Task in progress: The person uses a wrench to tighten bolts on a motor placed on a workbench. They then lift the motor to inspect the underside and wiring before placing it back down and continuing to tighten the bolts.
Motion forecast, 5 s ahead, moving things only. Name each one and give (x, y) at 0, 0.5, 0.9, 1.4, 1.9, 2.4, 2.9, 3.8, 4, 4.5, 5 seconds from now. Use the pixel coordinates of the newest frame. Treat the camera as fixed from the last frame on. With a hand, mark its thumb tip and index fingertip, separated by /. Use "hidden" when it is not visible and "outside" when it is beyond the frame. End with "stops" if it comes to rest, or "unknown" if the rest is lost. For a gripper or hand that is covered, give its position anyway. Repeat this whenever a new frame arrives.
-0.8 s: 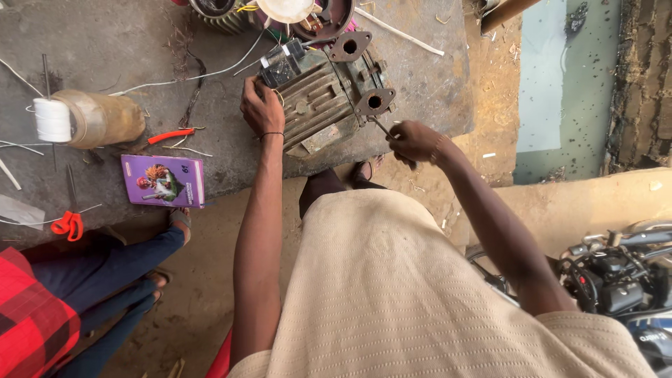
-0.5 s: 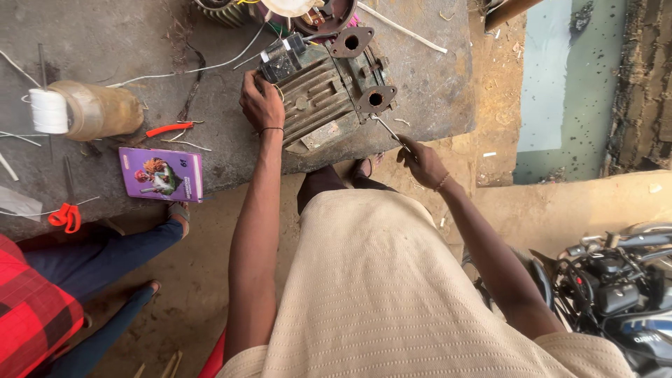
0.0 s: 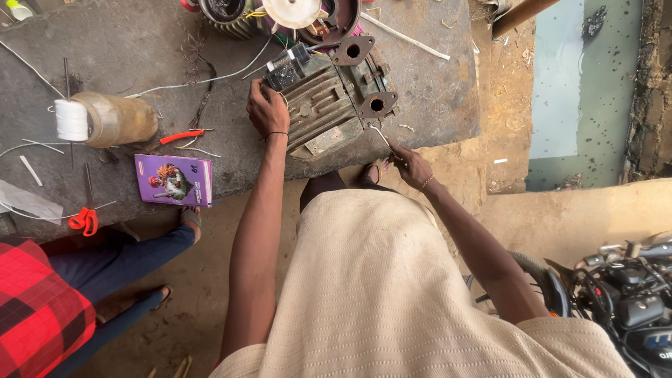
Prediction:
metal wrench: (385, 142) (382, 133) (395, 140) (392, 139) (385, 141) (392, 127) (385, 139) (401, 135) (393, 141) (383, 139) (384, 136)
right hand: (387, 154)/(376, 128) (384, 147)/(390, 156) (405, 157)/(397, 140) (399, 154)/(387, 124) (393, 160)/(381, 136) (395, 137)/(397, 143) (391, 159)/(381, 126) (406, 148)/(398, 137) (398, 157)/(389, 134) (390, 157)/(376, 123) (387, 153)/(382, 143)

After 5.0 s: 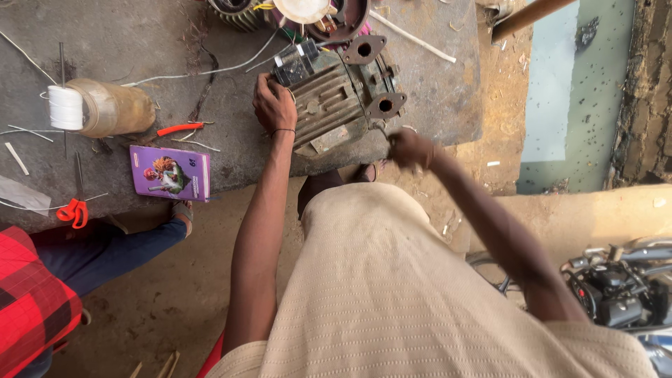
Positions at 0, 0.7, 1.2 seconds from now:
metal wrench: (386, 136) (451, 44) (381, 22)
left hand: (269, 72)/(274, 73) (286, 65)/(268, 60) (299, 67)/(270, 59)
right hand: (389, 153)/(383, 143) (435, 75)/(434, 57) (379, 41)/(374, 40)

